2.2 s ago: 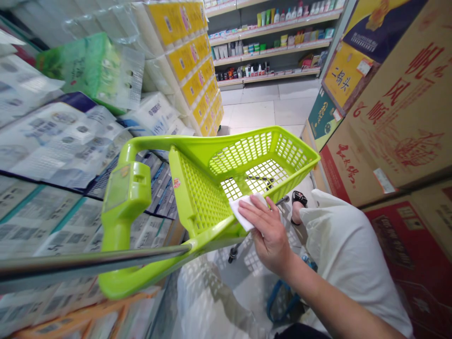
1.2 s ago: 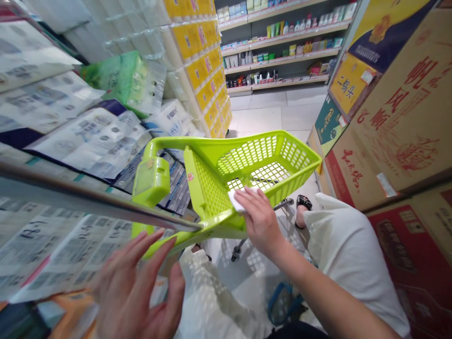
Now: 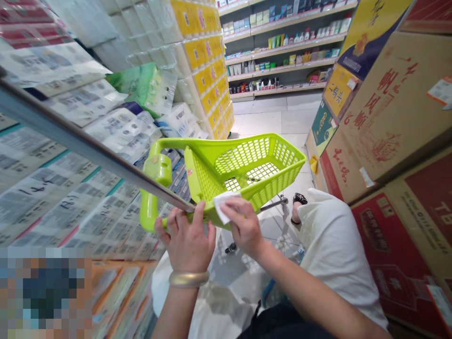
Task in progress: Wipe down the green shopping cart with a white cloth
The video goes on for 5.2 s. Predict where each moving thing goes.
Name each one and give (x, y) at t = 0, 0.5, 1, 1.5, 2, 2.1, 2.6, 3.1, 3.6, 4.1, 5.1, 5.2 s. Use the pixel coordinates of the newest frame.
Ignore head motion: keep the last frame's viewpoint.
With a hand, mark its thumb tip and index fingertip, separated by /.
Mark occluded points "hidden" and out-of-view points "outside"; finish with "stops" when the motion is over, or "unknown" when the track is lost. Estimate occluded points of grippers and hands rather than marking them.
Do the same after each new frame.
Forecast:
green shopping cart: (230, 178) (226, 179) (226, 180) (226, 182) (226, 181) (225, 181) (225, 179) (224, 178) (223, 181) (221, 185) (228, 202) (228, 204)
white cloth: (225, 206) (222, 211) (217, 209) (222, 206) (241, 194) (244, 192) (242, 198) (241, 200) (246, 201) (258, 197) (243, 215) (243, 217)
left hand: (207, 220)/(200, 203) (204, 220)/(198, 205) (205, 223)/(201, 208) (204, 226)/(200, 211) (202, 228)/(198, 211) (202, 229)/(198, 211) (222, 234)/(207, 209) (231, 206)/(229, 200) (226, 211)/(227, 205) (224, 216)/(224, 211) (231, 229)/(228, 226) (229, 230)/(227, 228)
right hand: (234, 215)/(221, 205) (229, 217)/(215, 212) (223, 223)/(207, 212) (231, 213)/(215, 205) (246, 201)/(232, 192) (249, 200)/(235, 190) (250, 207)/(237, 196) (248, 209)/(235, 200) (250, 205)/(238, 200) (264, 206)/(253, 195) (250, 224)/(235, 213) (251, 225)/(236, 215)

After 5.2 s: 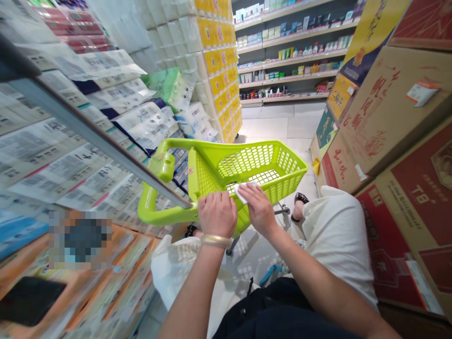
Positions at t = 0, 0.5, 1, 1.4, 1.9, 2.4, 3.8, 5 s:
green shopping cart: (232, 179) (231, 186) (230, 188) (230, 190) (228, 194) (227, 195) (226, 195) (222, 197)
white cloth: (244, 192) (252, 192) (257, 192) (255, 194) (257, 195) (247, 203) (255, 208) (255, 198)
left hand: (231, 199)/(229, 200) (230, 206)/(229, 207) (229, 208)/(229, 209) (228, 210)/(229, 211) (226, 215)/(226, 215) (226, 216)/(225, 216) (226, 216)/(226, 215) (212, 215)/(212, 209)
right hand: (250, 200)/(238, 190) (256, 200)/(243, 191) (261, 200)/(249, 191) (259, 202)/(247, 193) (259, 202)/(248, 193) (254, 210)/(242, 201) (261, 211)/(250, 205) (263, 205)/(250, 196)

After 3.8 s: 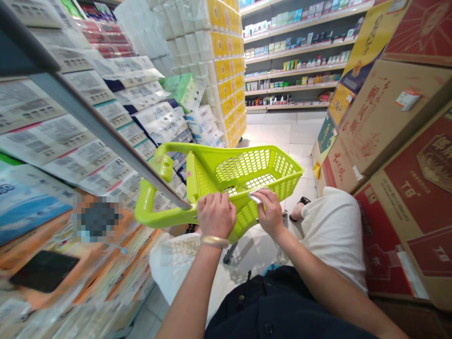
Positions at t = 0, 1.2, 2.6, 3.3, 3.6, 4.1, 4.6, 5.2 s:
green shopping cart: (229, 184) (225, 186) (214, 188) stops
white cloth: (256, 198) (256, 189) (274, 188) (265, 191) (274, 188) (276, 188) (276, 188) (279, 186)
left hand: (228, 202)/(228, 202) (216, 201)/(215, 196) (237, 211)/(235, 195) stops
right hand: (260, 200)/(250, 195) (262, 196)/(251, 187) (276, 193)/(266, 185) (269, 197)/(258, 189) (278, 193)/(268, 185) (277, 194)/(267, 185) (279, 193)/(269, 185) (282, 193)/(272, 183)

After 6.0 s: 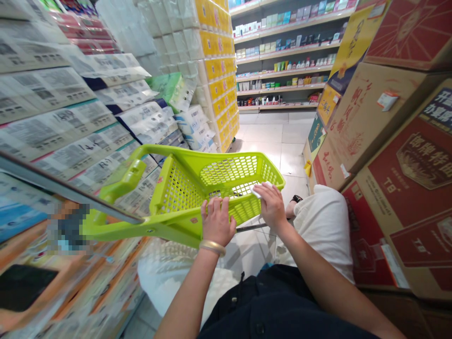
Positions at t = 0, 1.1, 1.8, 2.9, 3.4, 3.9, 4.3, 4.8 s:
green shopping cart: (203, 192) (204, 192) (205, 193) (214, 188) (212, 183) (217, 182) (220, 179) (227, 171)
white cloth: (258, 191) (265, 190) (262, 191) (265, 191) (276, 185) (266, 187) (284, 182) (282, 186)
left hand: (230, 216)/(228, 199) (231, 216)/(229, 199) (233, 216)/(231, 200) (240, 213)/(238, 196) (234, 209)/(233, 192) (239, 207)/(238, 191) (239, 204)/(239, 188) (230, 194)/(235, 178)
right hand: (262, 197)/(251, 190) (269, 196)/(259, 188) (266, 198)/(256, 189) (267, 198)/(257, 189) (281, 193)/(271, 184) (271, 192)/(260, 186) (289, 187)/(279, 182) (285, 189)/(277, 184)

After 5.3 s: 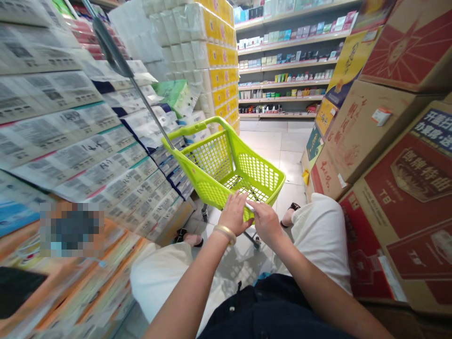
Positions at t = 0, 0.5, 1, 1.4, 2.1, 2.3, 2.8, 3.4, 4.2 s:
white cloth: (250, 205) (261, 200) (265, 198) (271, 197) (246, 211) (265, 199) (262, 202) (268, 198) (250, 211)
left hand: (250, 218)/(248, 195) (233, 217)/(229, 205) (235, 219)/(232, 206) (235, 220)/(232, 208) stops
right hand: (255, 211)/(243, 203) (264, 206)/(253, 200) (269, 207)/(259, 198) (272, 205)/(261, 197) (250, 219)/(238, 213) (269, 205)/(258, 198) (266, 206)/(255, 201) (272, 205)/(262, 198) (256, 218)/(245, 214)

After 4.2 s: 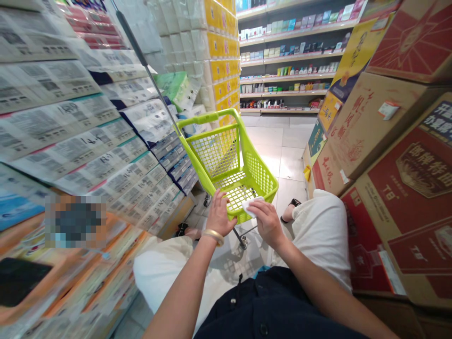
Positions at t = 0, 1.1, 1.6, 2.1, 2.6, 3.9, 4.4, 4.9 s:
white cloth: (251, 206) (248, 213) (246, 214) (249, 203) (259, 199) (263, 199) (239, 209) (243, 216)
left hand: (233, 215)/(231, 204) (234, 215)/(232, 203) (234, 216)/(232, 203) (233, 216)/(231, 204) (233, 217)/(231, 205) (227, 219)/(226, 206) (216, 222)/(220, 201) (245, 225)/(239, 221)
right hand: (257, 213)/(246, 209) (256, 215)/(246, 213) (256, 213)/(244, 209) (255, 210)/(242, 202) (263, 204)/(252, 198) (266, 203)/(255, 200) (243, 213)/(231, 210) (249, 221)/(233, 221)

